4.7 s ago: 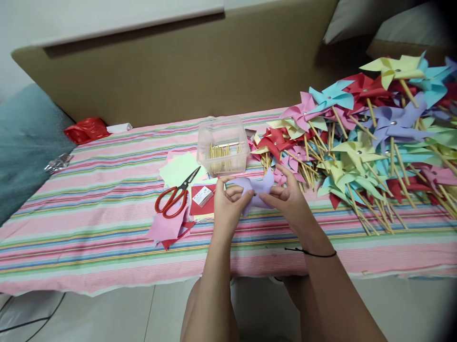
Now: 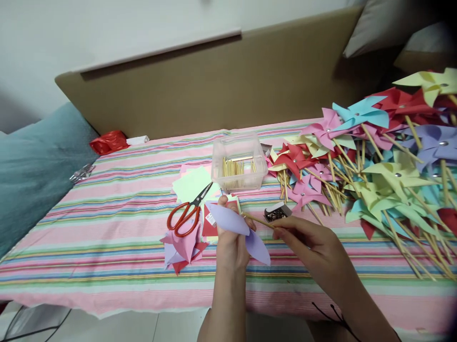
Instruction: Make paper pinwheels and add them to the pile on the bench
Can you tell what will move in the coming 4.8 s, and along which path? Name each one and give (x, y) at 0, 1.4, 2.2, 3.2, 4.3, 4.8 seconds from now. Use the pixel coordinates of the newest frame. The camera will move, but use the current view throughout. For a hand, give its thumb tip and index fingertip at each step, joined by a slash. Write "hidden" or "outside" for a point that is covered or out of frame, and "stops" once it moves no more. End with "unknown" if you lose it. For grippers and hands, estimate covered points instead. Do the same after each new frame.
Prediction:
purple paper pinwheel head: (241, 231) (243, 233) (254, 235) (248, 240) (256, 203) (256, 200)
thin wooden stick: (262, 222) (263, 222) (267, 225) (266, 229) (274, 217) (275, 213)
left hand: (246, 217)/(222, 195) (242, 216)/(223, 202) (243, 216)/(224, 195) (233, 207)/(228, 200) (255, 202)/(232, 192) (250, 199)/(228, 194)
right hand: (277, 228)/(268, 229) (282, 232)/(272, 225) (298, 234)/(280, 226) (295, 239)/(279, 228) (288, 223)/(277, 216) (288, 220)/(280, 214)

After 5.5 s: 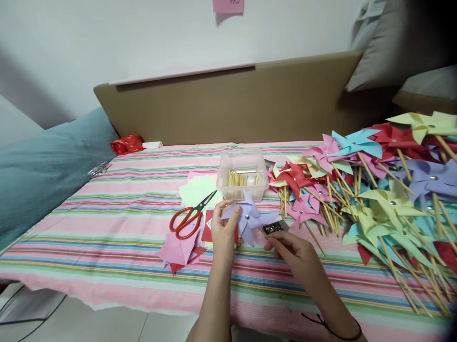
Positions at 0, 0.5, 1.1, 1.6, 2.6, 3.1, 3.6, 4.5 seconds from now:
purple paper pinwheel head: (248, 218) (252, 223) (250, 228) (253, 225) (250, 213) (253, 217) (257, 220) (276, 227)
thin wooden stick: (266, 237) (268, 237) (270, 241) (270, 237) (268, 234) (287, 226) hidden hidden
left hand: (241, 206)/(234, 203) (243, 214)/(238, 207) (242, 215)/(245, 214) (240, 218)/(251, 219) (253, 215)/(231, 205) (253, 218)/(235, 203) (257, 221)/(243, 206) (273, 237)/(262, 209)
right hand: (270, 239)/(267, 245) (276, 238)/(271, 243) (275, 243)/(273, 251) (275, 239)/(272, 247) (272, 234)/(271, 239) (292, 228)/(287, 231) (284, 255)/(283, 262) (295, 224)/(295, 220)

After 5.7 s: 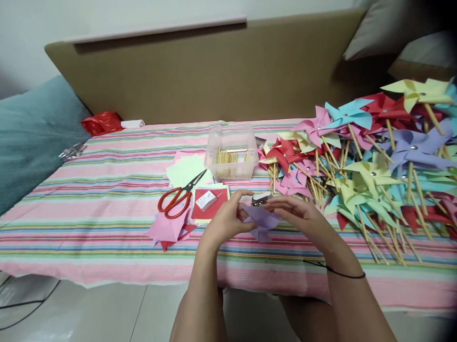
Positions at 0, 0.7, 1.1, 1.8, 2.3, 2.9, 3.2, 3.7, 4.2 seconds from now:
purple paper pinwheel head: (261, 219) (262, 226) (264, 213) (264, 209) (264, 209) (262, 208) (262, 209) (237, 195) (235, 197)
left hand: (256, 227)/(255, 197) (258, 231)/(260, 200) (264, 227)/(258, 195) (264, 220)/(254, 189) (262, 222)/(251, 188) (263, 220)/(252, 187) (261, 216)/(253, 187) (239, 194)/(220, 185) (234, 197)/(221, 181)
right hand: (275, 209)/(269, 203) (265, 231)/(259, 214) (264, 213)/(263, 206) (261, 209)/(264, 205) (261, 211)/(264, 206) (261, 209)/(264, 206) (259, 210)/(262, 206) (273, 216)/(272, 216) (270, 209)/(268, 210)

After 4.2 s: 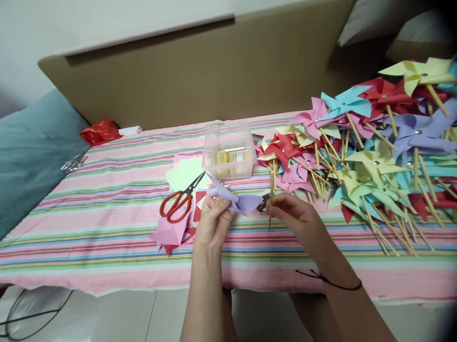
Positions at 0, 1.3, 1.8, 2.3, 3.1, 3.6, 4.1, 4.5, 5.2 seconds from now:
purple paper pinwheel head: (233, 199) (239, 210) stops
thin wooden stick: (271, 201) (248, 204) (246, 202) (250, 206) (251, 206) (252, 206) (250, 204) stops
left hand: (232, 198)/(218, 183) (237, 202)/(211, 178) (240, 203)/(211, 176) (232, 203)/(212, 175) (232, 202)/(210, 173) (231, 200)/(212, 176) stops
right hand: (269, 208)/(268, 209) (266, 211)/(256, 209) (266, 209)/(254, 209) (270, 211)/(257, 208) (269, 210)/(258, 207) (270, 211)/(258, 208) (268, 210)/(257, 207) (267, 210)/(254, 207) (266, 211)/(252, 207)

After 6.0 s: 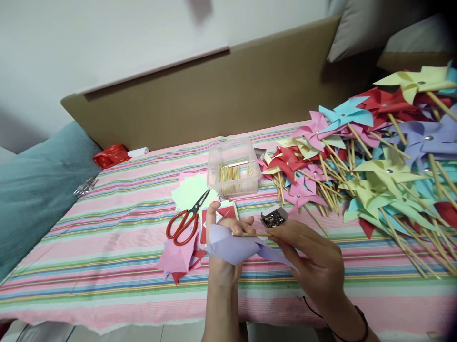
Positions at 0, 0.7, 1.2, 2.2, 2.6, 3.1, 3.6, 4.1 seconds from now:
purple paper pinwheel head: (244, 248) (243, 215) (240, 213) (233, 197) (249, 181) (236, 197) (235, 199) (245, 201)
thin wooden stick: (258, 235) (259, 221) (259, 220) (259, 214) (263, 207) (256, 218) (256, 220) (268, 214)
left hand: (233, 227)/(212, 200) (222, 209)/(219, 193) (237, 211)/(215, 204) (200, 211)/(204, 209) (232, 205)/(228, 204) (232, 206)/(228, 202) (233, 207)/(229, 203) (227, 206)/(223, 202)
right hand: (278, 236)/(267, 237) (278, 231)/(271, 228) (271, 226)/(266, 221) (277, 228)/(274, 227) (275, 229)/(272, 230) (273, 235)/(267, 236) (271, 238)/(267, 237) (291, 224)/(285, 223)

